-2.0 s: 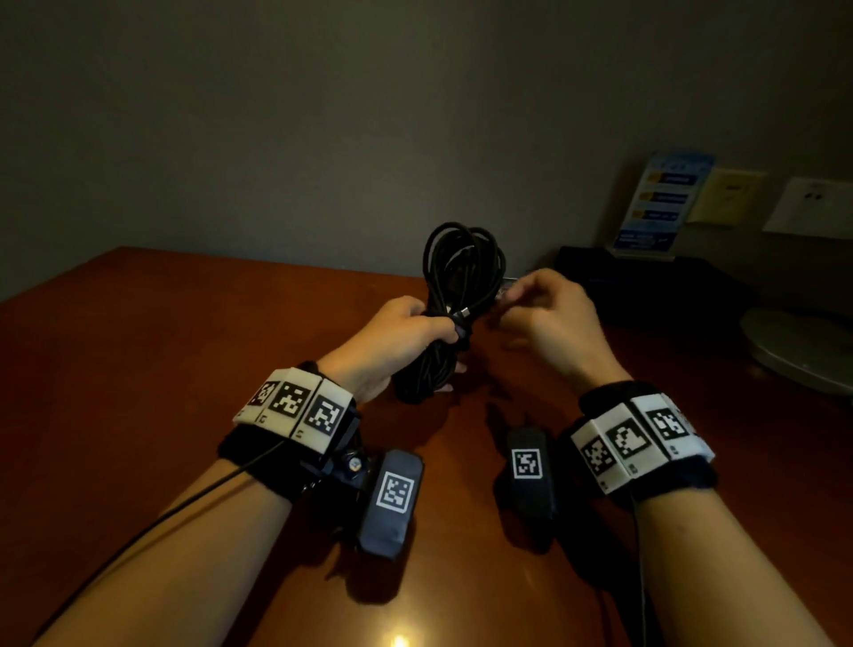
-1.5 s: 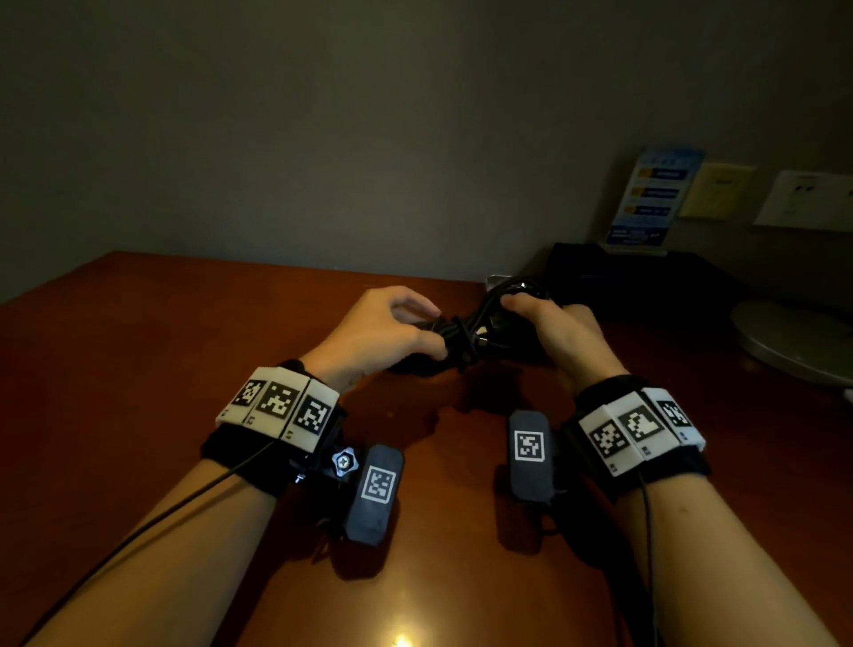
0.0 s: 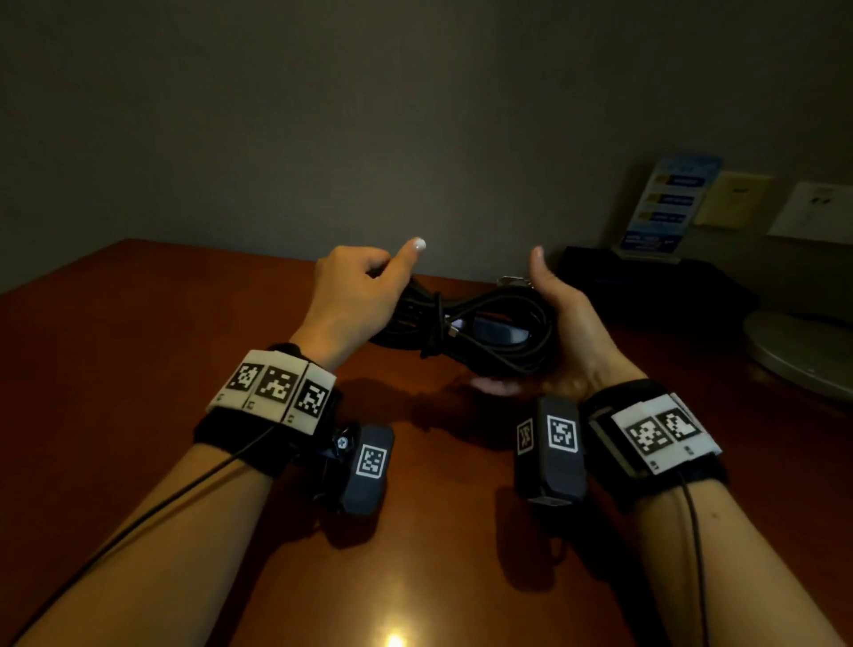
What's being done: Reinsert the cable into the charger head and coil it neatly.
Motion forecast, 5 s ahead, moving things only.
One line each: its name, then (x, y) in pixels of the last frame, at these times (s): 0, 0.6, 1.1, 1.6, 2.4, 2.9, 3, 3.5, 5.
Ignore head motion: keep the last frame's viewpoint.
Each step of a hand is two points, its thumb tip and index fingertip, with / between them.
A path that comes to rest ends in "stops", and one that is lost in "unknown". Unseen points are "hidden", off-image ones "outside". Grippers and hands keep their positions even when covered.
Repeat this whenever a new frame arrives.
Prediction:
coiled black cable: (450, 327) (444, 342) (433, 357) (449, 359) (459, 366) (455, 384) (455, 385) (455, 358) (469, 348)
left hand: (422, 238)/(376, 296) (405, 254)/(387, 316) (377, 341)/(395, 362) (447, 333)/(432, 326) (459, 356)/(461, 345) (460, 373)/(450, 388) (454, 380)/(448, 392) (468, 340)/(458, 368) (491, 365)/(475, 344)
right hand: (533, 252)/(475, 313) (476, 287)/(487, 311) (469, 292)/(503, 303) (496, 291)/(510, 305) (500, 290)/(507, 297) (480, 297)/(501, 324) (478, 300)/(500, 326) (484, 282)/(504, 282) (498, 251)/(493, 276)

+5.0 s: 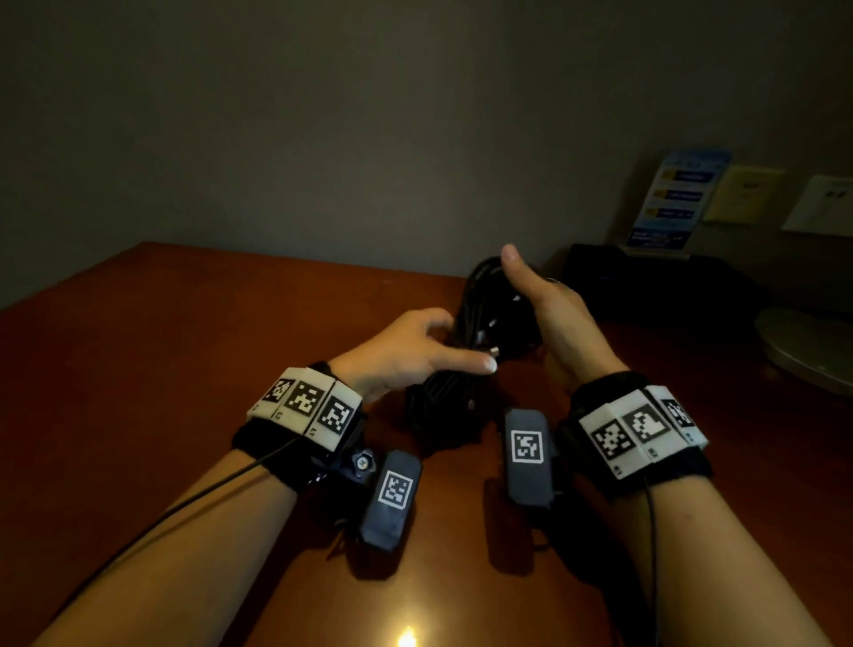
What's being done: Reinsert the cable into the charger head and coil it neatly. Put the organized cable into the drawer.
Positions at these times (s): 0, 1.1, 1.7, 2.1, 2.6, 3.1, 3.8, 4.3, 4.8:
coiled black cable: (469, 344) (227, 534) outside outside outside hidden hidden hidden hidden
left hand: (490, 361)/(475, 341) (210, 423)/(213, 450) outside outside outside outside outside outside unknown
right hand: (497, 249)/(495, 275) (222, 363)/(270, 376) outside/(36, 491) outside outside/(49, 593) outside outside outside unknown

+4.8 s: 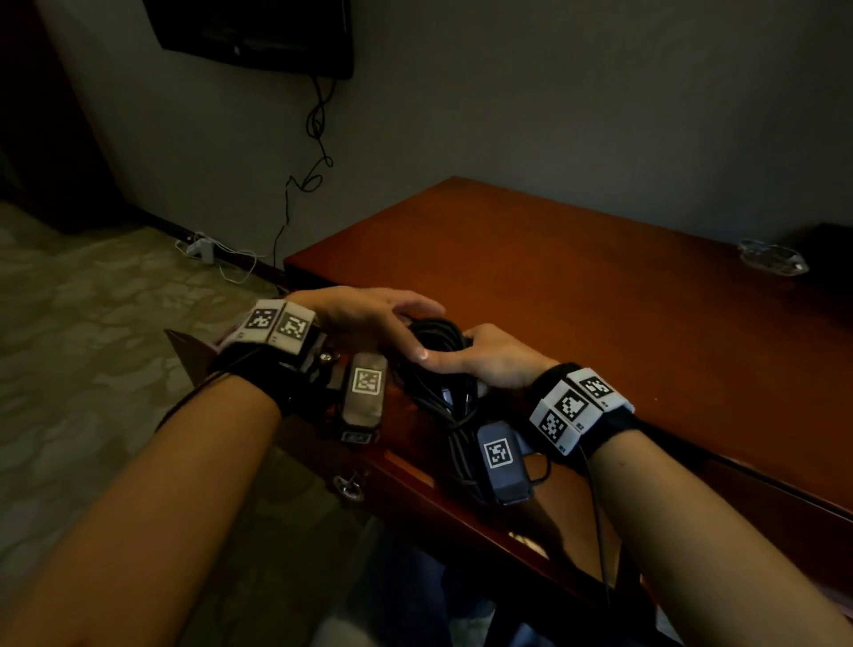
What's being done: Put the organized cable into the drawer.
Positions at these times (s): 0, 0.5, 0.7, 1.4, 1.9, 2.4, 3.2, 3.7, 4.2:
coiled black cable: (450, 403) (436, 365) (429, 368) (441, 362) (415, 367) (415, 381) (415, 381) hidden hidden
wooden drawer with ring pull: (400, 467) (400, 467) (400, 467) (400, 467) (400, 467) (400, 475) (417, 461) (438, 408) (435, 393)
left hand: (419, 367)/(442, 336) (427, 324)/(411, 345) (423, 328)/(384, 364) (426, 330)/(397, 349) (422, 330)/(385, 310) (374, 433)/(425, 334) (401, 452)/(438, 317) (459, 389)/(451, 295) (425, 375)/(439, 294)
right hand: (416, 358)/(436, 376) (439, 398)/(442, 406) (437, 390)/(445, 395) (457, 380)/(469, 374) (403, 425)/(422, 335) (424, 477)/(434, 348) (429, 428)/(450, 336) (458, 389)/(500, 322) (440, 393)/(429, 337)

